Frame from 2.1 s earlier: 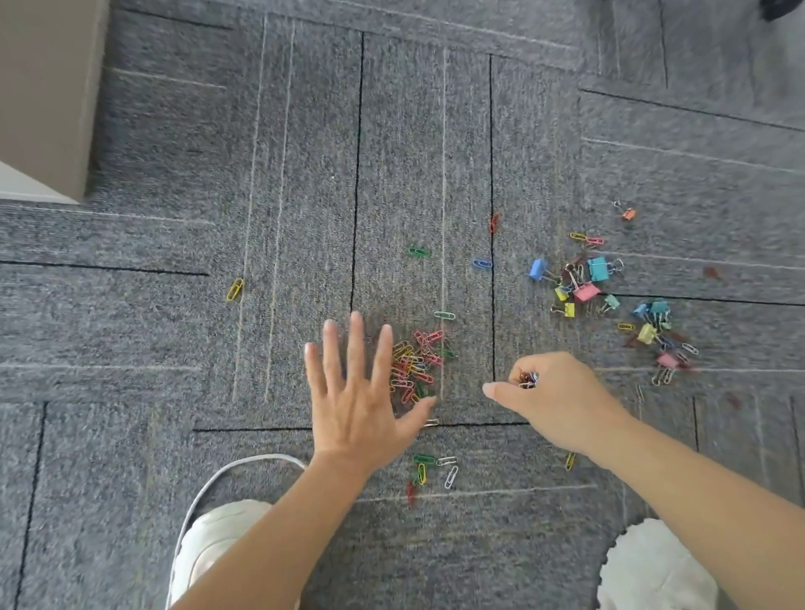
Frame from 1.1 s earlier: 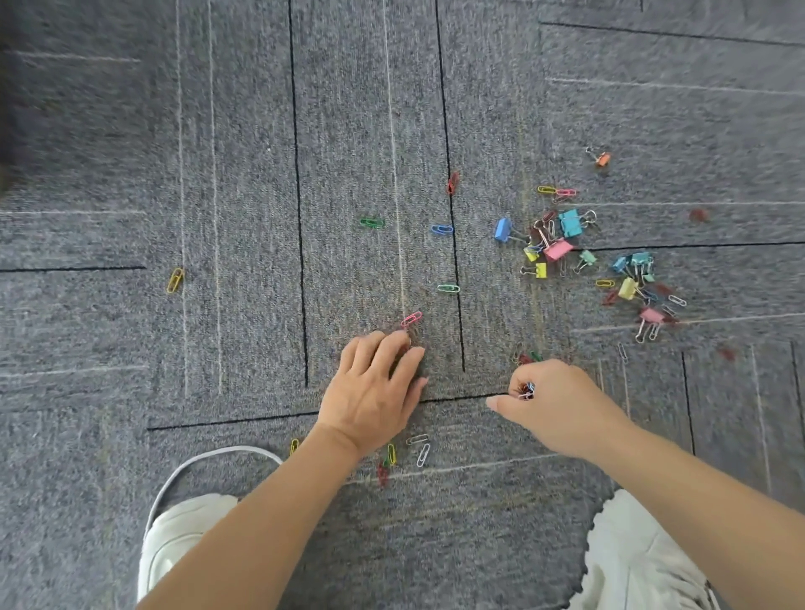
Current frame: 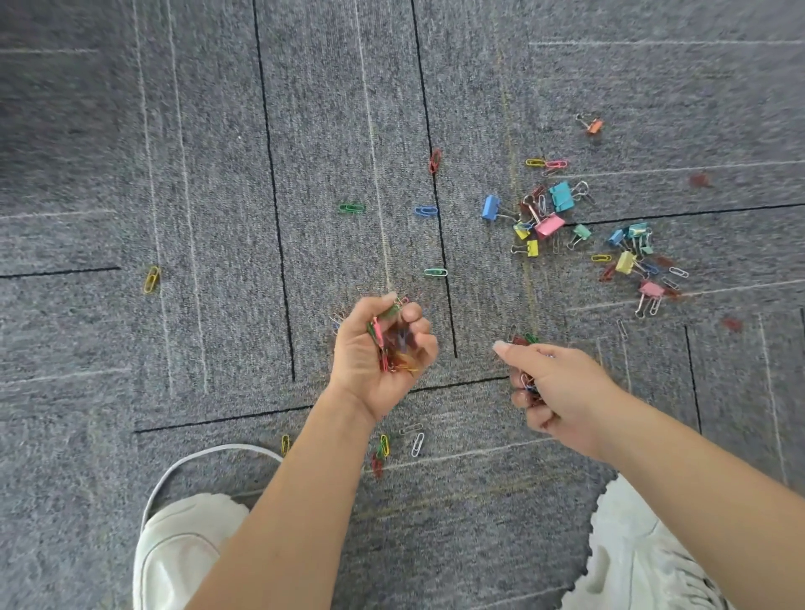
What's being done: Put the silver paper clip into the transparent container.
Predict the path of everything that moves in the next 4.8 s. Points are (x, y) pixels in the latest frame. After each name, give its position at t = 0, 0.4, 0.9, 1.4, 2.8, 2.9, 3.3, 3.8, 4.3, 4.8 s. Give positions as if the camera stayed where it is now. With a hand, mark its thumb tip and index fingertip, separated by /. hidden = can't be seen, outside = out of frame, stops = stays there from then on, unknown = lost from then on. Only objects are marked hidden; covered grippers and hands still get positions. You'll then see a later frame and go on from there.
bunch of colorful paper clips: (394, 342) (405, 348) (394, 313) hidden (362, 325) (368, 339) (370, 300) hidden hidden hidden
bunch of silver and blue paper clips: (531, 386) (538, 380) (519, 374) (498, 388) (507, 383) (506, 382) (549, 330) hidden hidden hidden
left hand: (403, 296)/(396, 316) (407, 306)/(430, 316) (401, 306)/(413, 329) (370, 317)/(336, 336) (366, 285)/(387, 294) (369, 286)/(391, 299) (432, 302)/(397, 317) unknown
right hand: (491, 349)/(507, 358) (499, 343)/(517, 356) (479, 336)/(493, 349) (462, 353)/(475, 363) (470, 345)/(476, 360) (469, 345)/(477, 356) (482, 343)/(528, 350) unknown

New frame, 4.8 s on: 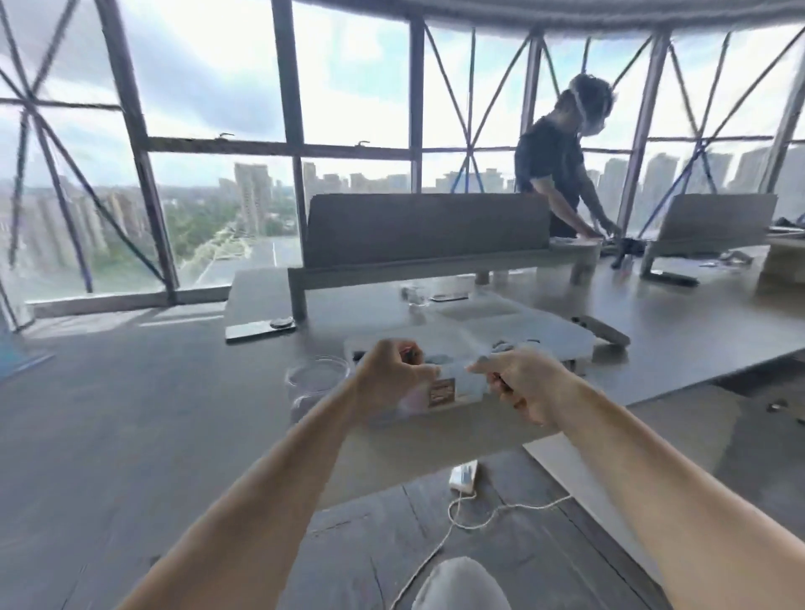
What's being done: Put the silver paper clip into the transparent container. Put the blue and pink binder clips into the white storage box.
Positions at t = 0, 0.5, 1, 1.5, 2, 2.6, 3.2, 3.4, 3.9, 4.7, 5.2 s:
bunch of colorful paper clips: (407, 353) (351, 383) (304, 408) (304, 408) (304, 408) (304, 408) (304, 408) (304, 408) hidden hidden hidden
bunch of silver and blue paper clips: hidden hidden hidden (298, 354) (293, 374) hidden hidden hidden hidden hidden hidden
left hand: (435, 371)/(420, 372) (332, 359)/(322, 351) (329, 371)/(313, 331) (325, 398)/(290, 351) (325, 398)/(299, 360) (328, 390)/(298, 362) (321, 376)/(287, 329) (356, 338)/(348, 322) outside outside outside
right hand: (468, 369)/(488, 369) (346, 334)/(368, 322) (323, 335)/(342, 324) (291, 375)/(296, 367) (294, 387)/(289, 385) (314, 370)/(289, 380) (315, 350)/(303, 352) (382, 332)/(378, 321) outside outside outside

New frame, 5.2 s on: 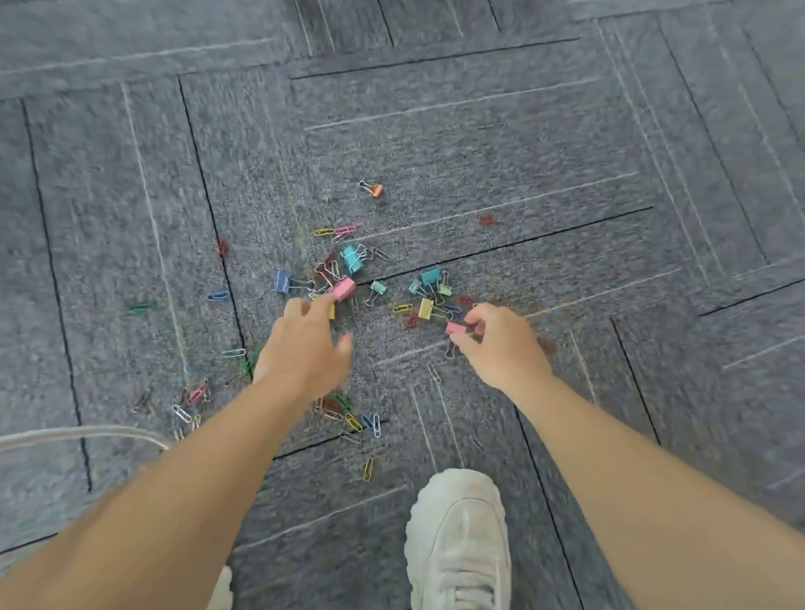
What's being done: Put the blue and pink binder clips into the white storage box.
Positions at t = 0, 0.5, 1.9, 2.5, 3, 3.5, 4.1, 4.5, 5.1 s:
large pink binder clip: (342, 289) (357, 297) (364, 292) hidden hidden hidden hidden hidden hidden
pale yellow binder clip: (426, 308) (426, 308) (425, 307) (469, 307) hidden hidden hidden hidden hidden
large turquoise binder clip: (352, 259) (352, 259) (352, 259) (352, 259) (352, 259) (352, 259) (352, 259) (353, 253) (361, 310)
mint green binder clip: (379, 288) (379, 288) (379, 288) (379, 288) (382, 289) (385, 290) (357, 305) hidden hidden
mint green binder clip: (445, 291) (445, 291) (445, 291) (445, 291) (445, 291) (449, 293) (453, 297) (451, 301) (448, 309)
left hand: (351, 331)/(332, 293) (348, 300)/(342, 300) (375, 293)/(362, 305) (369, 327)/(382, 312) (371, 287)/(384, 289) (386, 288)/(376, 296) (373, 294)/(370, 299) (378, 251)/(347, 234) (365, 295)/(352, 298)
right hand: (454, 330)/(467, 321) (448, 321)/(455, 322) (418, 310)/(432, 302) (460, 304)/(455, 295) (456, 264)/(450, 278) (436, 280)/(448, 287) (448, 259)/(442, 289) (418, 273)/(440, 273) (429, 304)/(433, 288)

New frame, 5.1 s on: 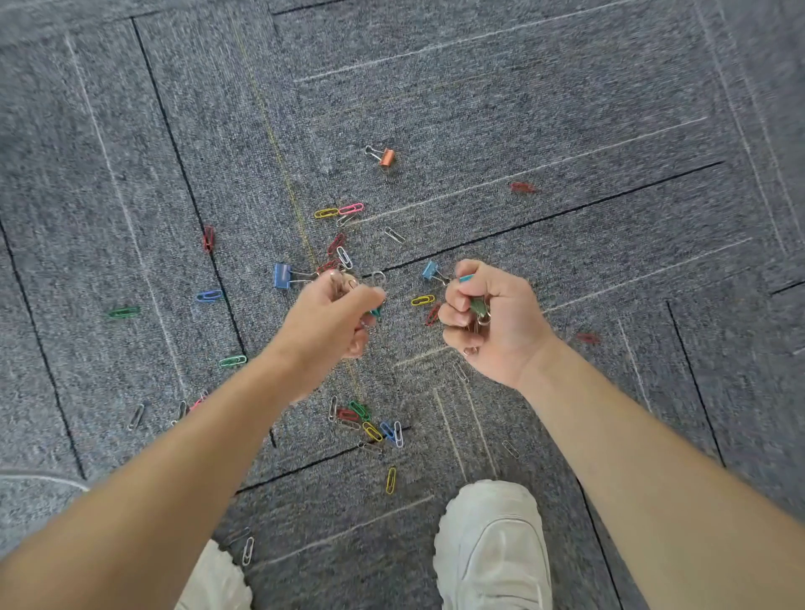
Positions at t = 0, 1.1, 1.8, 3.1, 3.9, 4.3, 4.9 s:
large blue binder clip: (282, 275) (278, 273) (284, 275) (324, 295) (298, 396) hidden hidden
large turquoise binder clip: (375, 311) hidden hidden hidden (318, 427) (214, 534) hidden
teal binder clip: (465, 279) hidden hidden hidden (430, 418) (407, 486) hidden
mint green binder clip: (479, 307) hidden hidden hidden (437, 438) (411, 511) hidden
small yellow binder clip: (326, 283) (326, 283) (326, 283) hidden (340, 398) (218, 511) hidden
left hand: (378, 293)/(363, 297) (297, 257)/(271, 249) (295, 272)/(280, 269) (347, 293)/(338, 302) (338, 391)/(345, 381) (233, 501)/(235, 503) unknown
right hand: (456, 301)/(461, 283) (415, 273)/(438, 277) (408, 189)/(383, 176) (402, 278)/(413, 279) (411, 401)/(414, 383) (391, 440)/(371, 455) unknown

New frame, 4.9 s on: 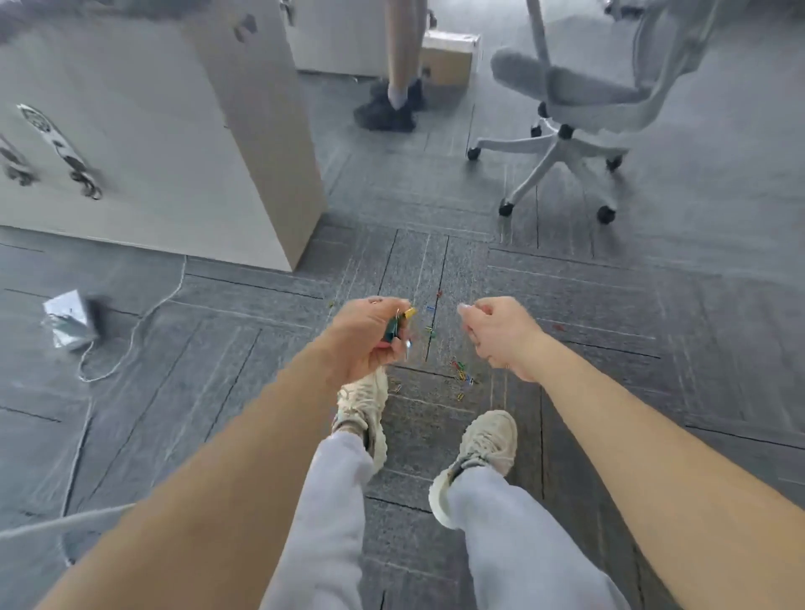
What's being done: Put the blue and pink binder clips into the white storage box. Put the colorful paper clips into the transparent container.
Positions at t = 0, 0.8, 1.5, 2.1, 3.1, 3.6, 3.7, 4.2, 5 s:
large blue binder clip: hidden (376, 349) (385, 329) hidden hidden hidden hidden hidden hidden
orange binder clip: hidden (448, 369) (422, 331) (426, 332) (354, 205) outside outside hidden hidden
left hand: (409, 308)/(407, 312) (367, 388)/(358, 410) (385, 326)/(376, 342) (389, 336)/(382, 339) (270, 224)/(255, 218) outside unknown
right hand: (463, 306)/(471, 329) (428, 365)/(436, 384) (407, 329)/(414, 341) (413, 329)/(419, 341) (326, 200)/(352, 226) outside outside unknown

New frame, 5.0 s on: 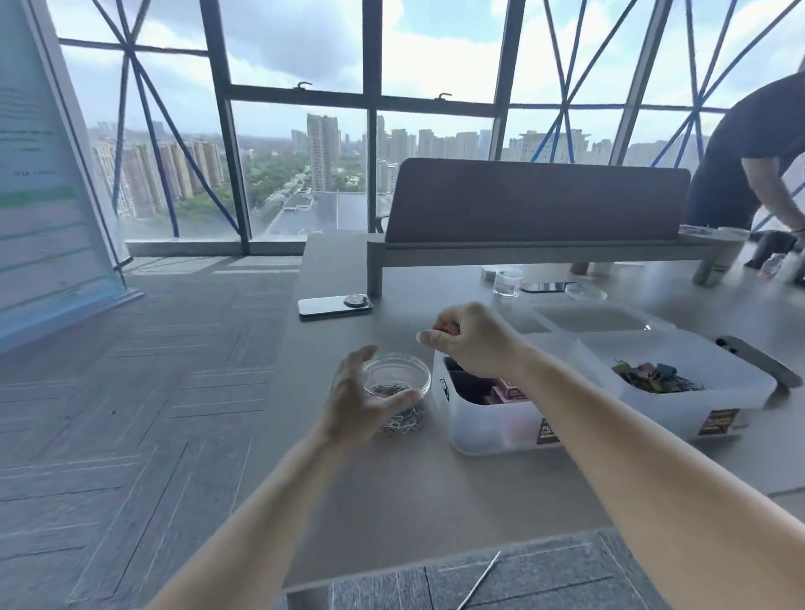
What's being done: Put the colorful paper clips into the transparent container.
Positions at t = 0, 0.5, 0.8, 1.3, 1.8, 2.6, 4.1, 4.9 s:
left hand: (420, 394)/(377, 349) (403, 388)/(400, 381) (409, 414)/(405, 400) (400, 389)/(401, 384) (403, 364)/(416, 350) (645, 359)/(642, 339) (408, 432)/(378, 355) (406, 429)/(383, 363)
right hand: (419, 333)/(445, 346) (428, 335)/(447, 346) (439, 337)/(457, 348) (436, 339)/(454, 352) (436, 337)/(454, 351) (646, 353)/(648, 351) (382, 372)/(379, 374) (375, 376)/(387, 373)

